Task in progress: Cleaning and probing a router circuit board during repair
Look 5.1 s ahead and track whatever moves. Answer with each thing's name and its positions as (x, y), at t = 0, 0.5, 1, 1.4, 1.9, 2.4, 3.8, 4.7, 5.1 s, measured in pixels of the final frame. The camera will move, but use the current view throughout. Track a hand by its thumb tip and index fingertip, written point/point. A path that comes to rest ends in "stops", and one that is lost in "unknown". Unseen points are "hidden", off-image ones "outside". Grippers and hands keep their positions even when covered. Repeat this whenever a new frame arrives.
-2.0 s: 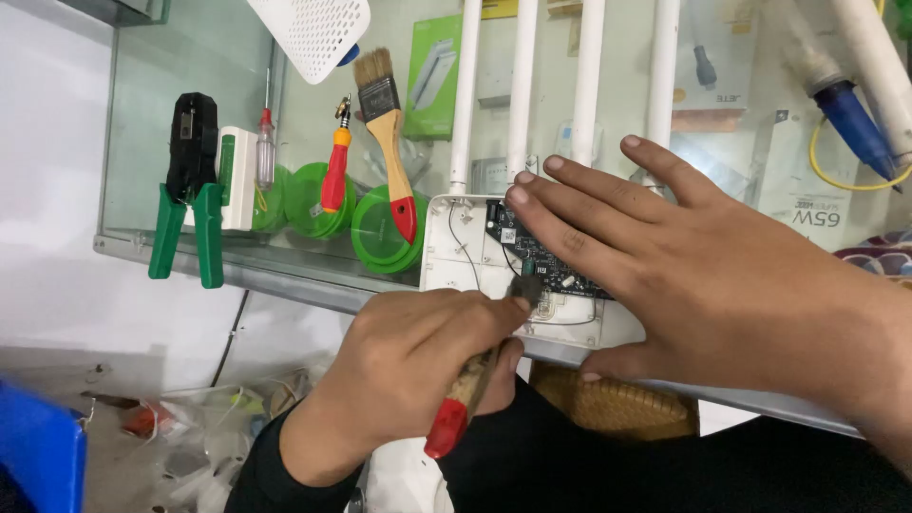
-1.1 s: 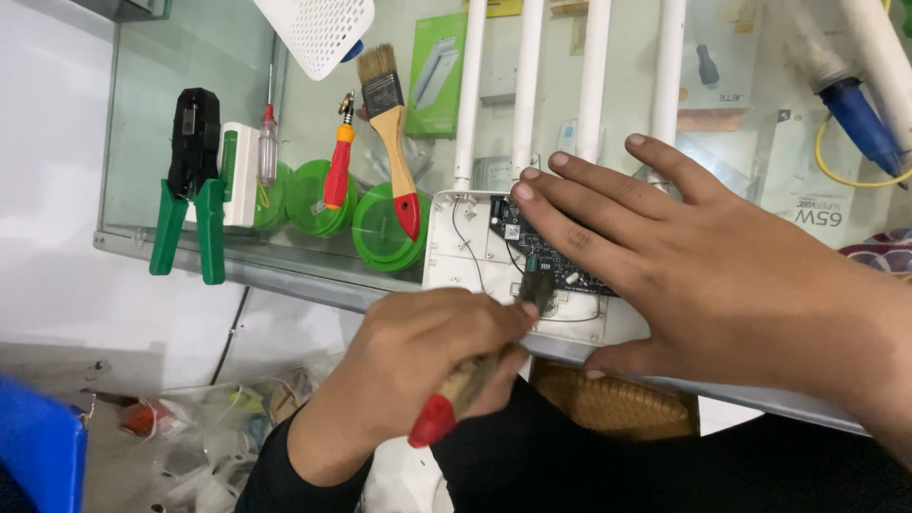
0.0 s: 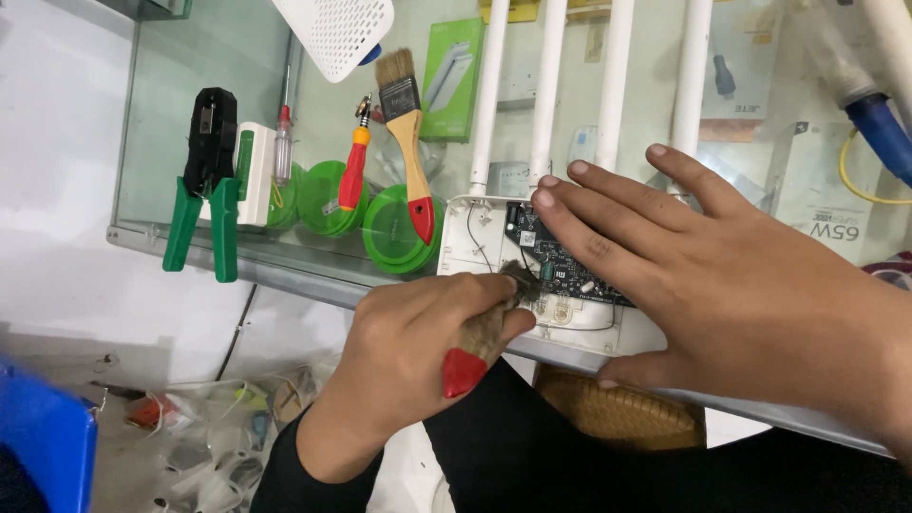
small worn paintbrush with red tip: (484, 332) (489, 339) (394, 293) (506, 310) (532, 316) (479, 317) (550, 306) (529, 306) (341, 293)
left hand: (532, 323)/(508, 291) (533, 344)/(512, 321) (421, 287)/(429, 271) (540, 325)/(534, 327) (562, 336)/(558, 318) (515, 344)/(532, 313) (566, 327)/(527, 321) (571, 331)/(550, 318) (365, 299)/(381, 275)
right hand: (603, 385)/(540, 206) (605, 378)/(543, 204) (603, 377)/(557, 193) (609, 378)/(560, 176) stops

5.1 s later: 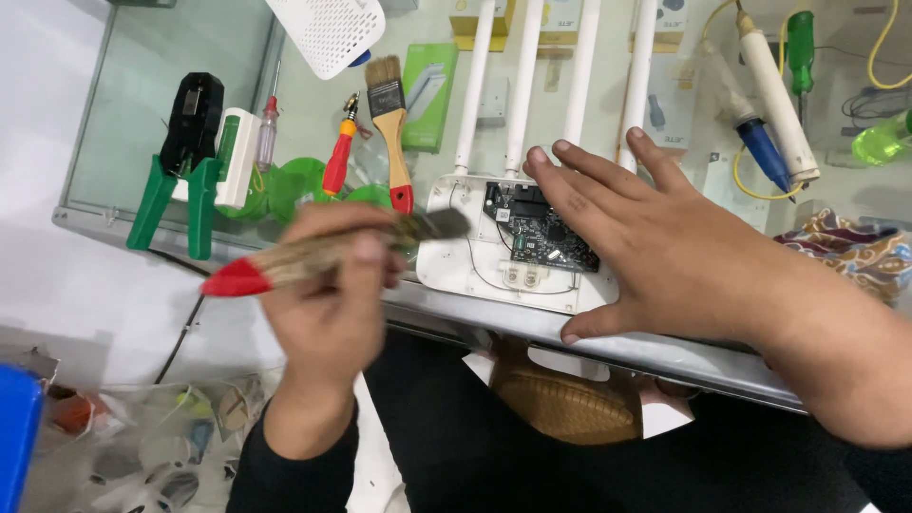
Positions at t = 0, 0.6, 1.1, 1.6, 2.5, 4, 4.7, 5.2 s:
small worn paintbrush with red tip: (335, 252) (375, 221) (367, 203) stops
maroon patterned cloth: (852, 254) (852, 254) (852, 254) (852, 254) (561, 268) (536, 263) (590, 277) (579, 266)
left hand: (371, 239)/(382, 225) (403, 286)/(387, 213) (368, 231)/(355, 179) (430, 232)/(450, 189) (476, 244)/(462, 197) (453, 249)/(457, 194) (452, 252)/(457, 193) (448, 249)/(452, 187)
right hand: (559, 342)/(532, 159) (569, 336)/(532, 152) (563, 334)/(535, 145) (837, 89)/outside (540, 282)/(546, 273) (523, 297)/(505, 263) (566, 286)/(578, 230) (528, 310)/(514, 274)

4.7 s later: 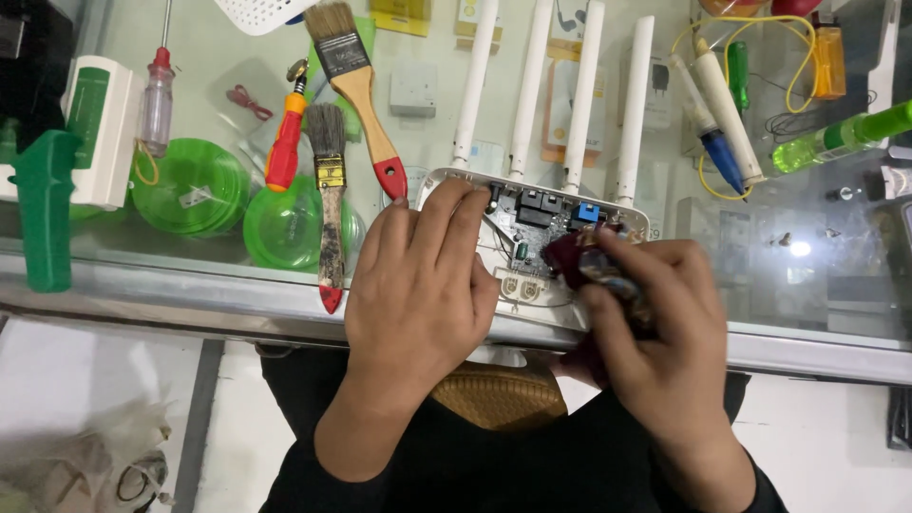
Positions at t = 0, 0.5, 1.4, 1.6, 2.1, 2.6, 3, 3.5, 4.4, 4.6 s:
maroon patterned cloth: (598, 278) (580, 267) (561, 264) (552, 255) (701, 316) (732, 259) stops
metal tweezers: hidden hidden hidden hidden hidden hidden hidden hidden (895, 426) (658, 442)
left hand: (469, 261)/(480, 194) (464, 259)/(475, 186) (470, 258)/(476, 187) (473, 257)/(477, 187) (493, 250)/(506, 196) (474, 252)/(482, 197) (485, 258)/(492, 198) (487, 259)/(490, 199) (562, 426)/(574, 376) (656, 453)/(622, 451)
right hand: (596, 291)/(608, 233) (548, 318)/(537, 282) (534, 320)/(521, 287) (524, 303)/(504, 270) (875, 297)/(816, 293) outside outside/(902, 142) (894, 142)/(911, 131) outside (699, 458)/(675, 441)

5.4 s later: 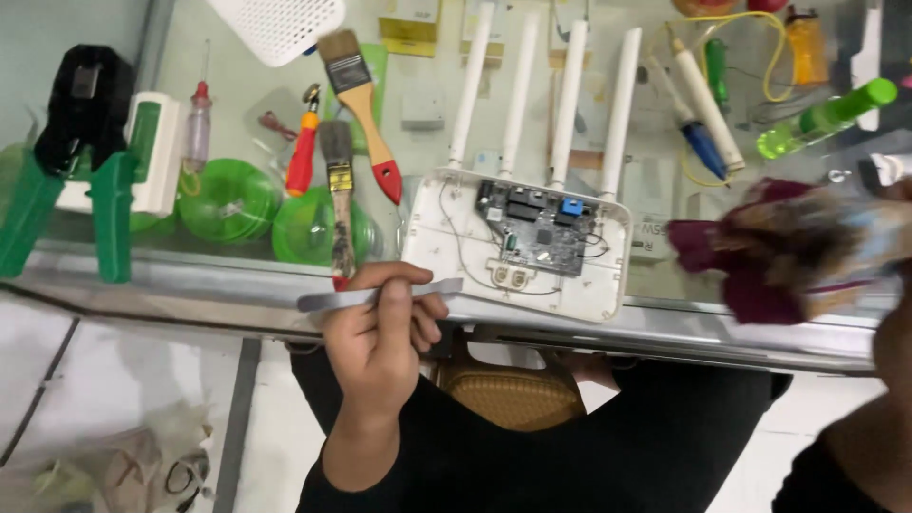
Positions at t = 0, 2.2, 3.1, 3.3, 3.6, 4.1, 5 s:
maroon patterned cloth: (784, 249) (512, 349) (555, 386) (558, 386) (537, 377) (521, 414) (533, 415)
metal tweezers: (379, 295) hidden hidden hidden hidden hidden (468, 471)
left hand: (398, 281)/(426, 284) (501, 353)/(503, 351) (543, 445)/(565, 427) (550, 449)/(561, 424) (545, 432)/(546, 385) (521, 446)/(526, 408) (535, 408)/(524, 372)
right hand: (760, 246)/(744, 204) outside (608, 323)/(589, 329) (618, 315)/(595, 324) (631, 416)/(607, 399) (553, 403)/(508, 364) (581, 410)/(570, 400)

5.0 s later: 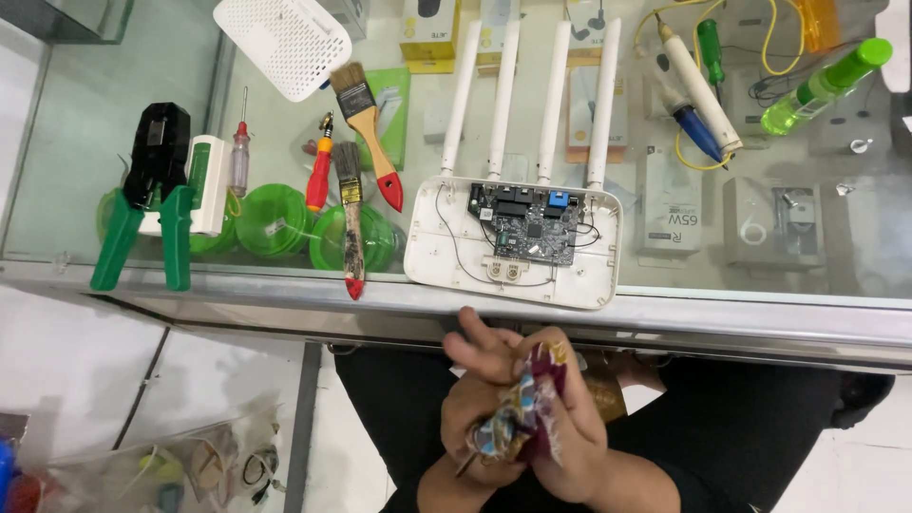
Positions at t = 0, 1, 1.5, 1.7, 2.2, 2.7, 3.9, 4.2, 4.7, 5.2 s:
maroon patterned cloth: (522, 406) (492, 379) (487, 373) (433, 390) (407, 386) (371, 271) (416, 244) (434, 253) (445, 241) (436, 251)
metal tweezers: (467, 462) hidden hidden hidden hidden (335, 252) (391, 222) (420, 238) (437, 226) (419, 233)
left hand: (531, 402)/(523, 368) (458, 345)/(479, 358) (548, 473)/(530, 462) unknown
right hand: (531, 392)/(525, 384) (522, 383)/(518, 371) (504, 359)/(479, 369) (463, 451)/(443, 435) (476, 430)/(457, 431) (546, 327)/(555, 175) (551, 320)/(560, 177) (543, 322)/(569, 179) (543, 314)/(563, 176) (539, 313)/(564, 175)

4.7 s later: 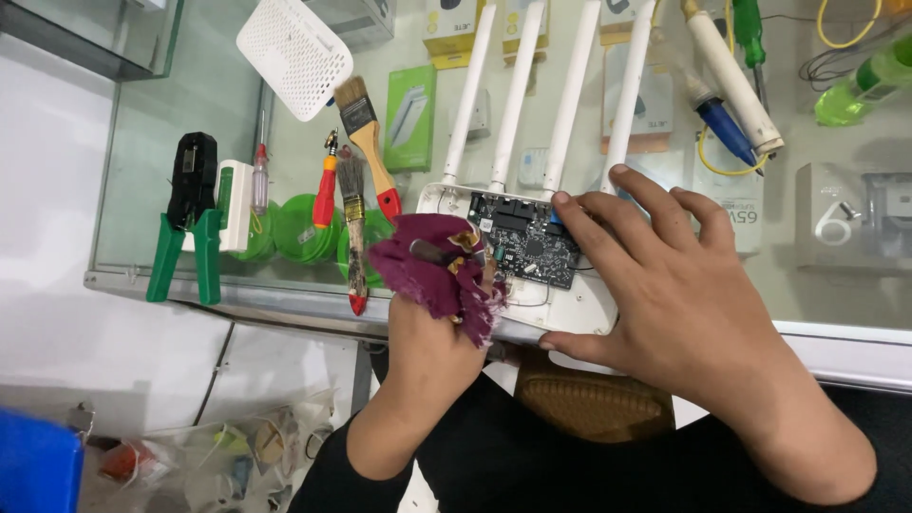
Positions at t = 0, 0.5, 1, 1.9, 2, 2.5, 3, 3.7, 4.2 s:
maroon patterned cloth: (439, 268) (431, 278) (437, 285) (445, 295) (454, 290) (483, 298) (455, 292) (435, 281) (437, 285)
metal tweezers: (430, 252) (412, 260) (423, 270) hidden hidden hidden hidden hidden hidden
left hand: (478, 290)/(482, 266) (473, 284)/(475, 270) (487, 282)/(482, 272) (479, 304)/(479, 279) (477, 307)/(477, 282) (507, 316)/(509, 295) (504, 300)/(505, 284) (448, 303)/(473, 258) (456, 310)/(479, 285)

